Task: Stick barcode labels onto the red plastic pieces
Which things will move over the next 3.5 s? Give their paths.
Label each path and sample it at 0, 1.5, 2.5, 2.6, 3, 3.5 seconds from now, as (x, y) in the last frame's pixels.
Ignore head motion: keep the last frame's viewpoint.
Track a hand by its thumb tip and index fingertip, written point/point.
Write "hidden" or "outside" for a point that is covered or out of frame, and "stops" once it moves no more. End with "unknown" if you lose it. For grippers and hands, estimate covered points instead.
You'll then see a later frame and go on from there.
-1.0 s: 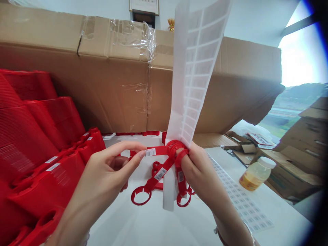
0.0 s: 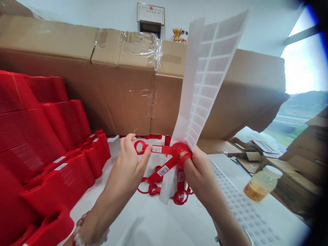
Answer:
bunch of red plastic double-ring handles: (170, 165) (171, 161) (172, 183) (170, 186) (155, 204) (166, 189)
long white barcode label sheet: (195, 109) (196, 118) (174, 138) (171, 144) (146, 165) hidden
left hand: (149, 144)/(137, 137) (144, 144)/(143, 146) (137, 142)/(143, 144) (135, 140)/(144, 143) (144, 141)/(150, 142) unknown
right hand: (182, 149)/(180, 159) (182, 147)/(179, 147) (173, 163)/(168, 171) (170, 166)/(166, 175) (150, 191)/(148, 203) (168, 177)/(158, 181)

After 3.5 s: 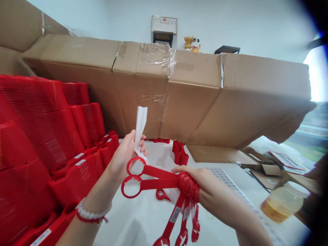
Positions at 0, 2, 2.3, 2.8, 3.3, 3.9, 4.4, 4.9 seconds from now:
bunch of red plastic double-ring handles: (177, 193) (177, 199) (177, 198) (172, 201) (176, 199) (174, 198) (174, 193) (191, 176)
long white barcode label sheet: hidden (170, 200) (163, 200) (155, 199) (164, 200) (164, 200) (168, 201) (170, 193)
right hand: (179, 181)/(169, 183) (176, 183)/(165, 187) (174, 183)/(170, 190) (171, 184)/(166, 192) (179, 188)/(164, 190) (179, 192)/(167, 193) (175, 182)/(166, 186) (185, 161)/(175, 154)

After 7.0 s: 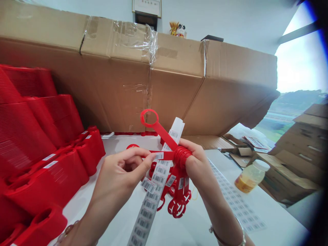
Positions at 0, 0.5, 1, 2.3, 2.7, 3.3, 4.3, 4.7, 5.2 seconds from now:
bunch of red plastic double-ring handles: (176, 168) (177, 169) (175, 166) (176, 162) (178, 179) (175, 183) (176, 185) (173, 183) (171, 185)
long white barcode label sheet: (156, 186) (156, 186) (155, 183) (154, 177) (165, 193) (162, 197) (161, 198) (157, 195) (153, 196)
left hand: (157, 154)/(154, 161) (156, 154)/(153, 162) (151, 147)/(129, 153) (143, 145)/(129, 136) (154, 156)/(153, 159) (154, 156)/(150, 162) (156, 157)/(151, 164) (152, 152)/(144, 140) (156, 157)/(138, 142)
right hand: (172, 152)/(162, 143) (173, 154)/(162, 144) (173, 152)/(162, 143) (177, 150)/(165, 138) (172, 163)/(159, 163) (169, 171)/(157, 175) (166, 171)/(163, 183) (167, 170)/(160, 179) (162, 168)/(159, 178)

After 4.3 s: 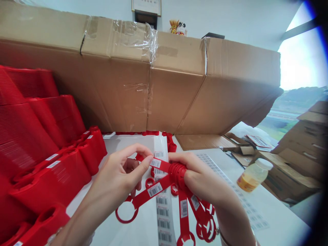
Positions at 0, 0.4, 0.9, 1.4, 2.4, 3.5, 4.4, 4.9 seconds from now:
bunch of red plastic double-ring handles: (177, 184) (174, 182) (172, 184) (179, 164) (179, 157) (171, 161) (170, 158) (158, 150)
long white barcode label sheet: (162, 197) (159, 194) (155, 195) (160, 180) hidden (102, 208) stops
left hand: (157, 156)/(152, 163) (153, 151)/(145, 140) (157, 156)/(139, 142) (148, 149)/(151, 148) unknown
right hand: (168, 170)/(164, 182) (168, 169)/(161, 178) (163, 167)/(160, 178) (174, 147)/(165, 141) (176, 139)/(176, 137) (168, 138)/(171, 135) (186, 137)/(182, 150) (178, 147)/(168, 141)

